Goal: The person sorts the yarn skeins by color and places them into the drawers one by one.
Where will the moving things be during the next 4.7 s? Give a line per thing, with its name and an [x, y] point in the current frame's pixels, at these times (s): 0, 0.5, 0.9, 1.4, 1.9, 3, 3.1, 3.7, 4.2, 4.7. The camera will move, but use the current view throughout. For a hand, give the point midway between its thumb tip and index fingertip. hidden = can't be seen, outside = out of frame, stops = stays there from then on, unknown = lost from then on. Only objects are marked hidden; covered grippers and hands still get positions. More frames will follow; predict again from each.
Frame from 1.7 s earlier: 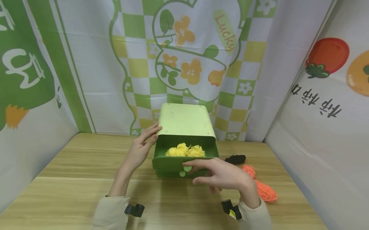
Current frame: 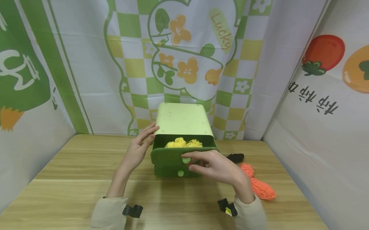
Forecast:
green top drawer with round knob: [184, 156] [184, 152] [184, 148] [184, 144] stops
right hand: [180, 161] [179, 157] [178, 153] [177, 149] [177, 149] [181, 152] [181, 154] [180, 158] [178, 159] [177, 161]

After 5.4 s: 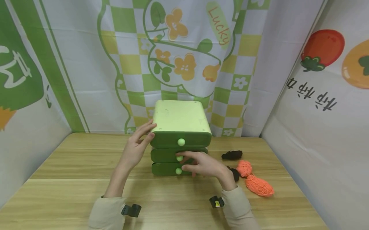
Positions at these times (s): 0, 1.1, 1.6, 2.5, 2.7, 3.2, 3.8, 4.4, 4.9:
green middle drawer with round knob: [179, 156] [180, 161] [180, 164] [180, 169] stops
right hand: [174, 160] [175, 167] [175, 173] [176, 186] [175, 188] [176, 189] [177, 191] [180, 188] [189, 178]

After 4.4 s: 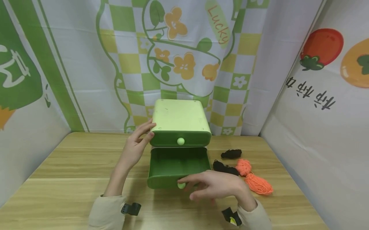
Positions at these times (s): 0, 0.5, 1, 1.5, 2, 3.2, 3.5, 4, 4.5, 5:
right hand: [179, 187] [188, 177] [199, 168] [208, 159] [214, 154] [215, 158] [215, 161] [216, 164] stops

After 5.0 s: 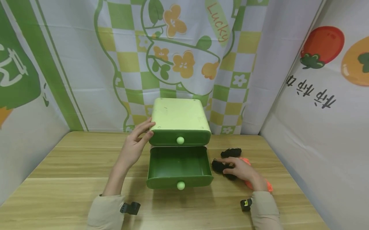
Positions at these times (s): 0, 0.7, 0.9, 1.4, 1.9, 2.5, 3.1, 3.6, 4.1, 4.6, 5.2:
larger black yarn skein: [224, 169] [223, 167] [224, 166] [223, 163] [223, 158] [222, 155] [213, 158] [201, 161] [194, 165] [192, 165] [191, 172]
right hand: [214, 164] [214, 163] [214, 162] [214, 158] [214, 155] [213, 152] [203, 156] [193, 162] [187, 166] [185, 165] [189, 163]

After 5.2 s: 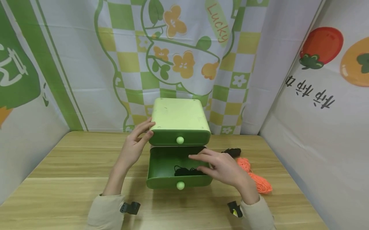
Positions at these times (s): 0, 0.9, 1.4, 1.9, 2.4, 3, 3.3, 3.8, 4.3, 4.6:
right hand: [189, 163] [197, 157] [202, 154] [206, 149] [210, 148] [213, 148] [217, 149] [217, 146] stops

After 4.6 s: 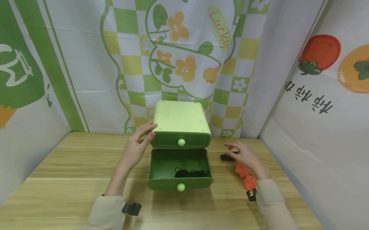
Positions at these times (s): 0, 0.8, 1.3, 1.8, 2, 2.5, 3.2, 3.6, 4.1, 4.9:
smaller black yarn skein: [230, 157] [230, 157] [228, 159] [227, 160] [227, 159] [227, 154] [222, 148] [220, 149] [213, 153] [193, 160]
right hand: [220, 147] [221, 151] [221, 156] [220, 158] [220, 158] [219, 153] [214, 147] [212, 147] [205, 152] [185, 161]

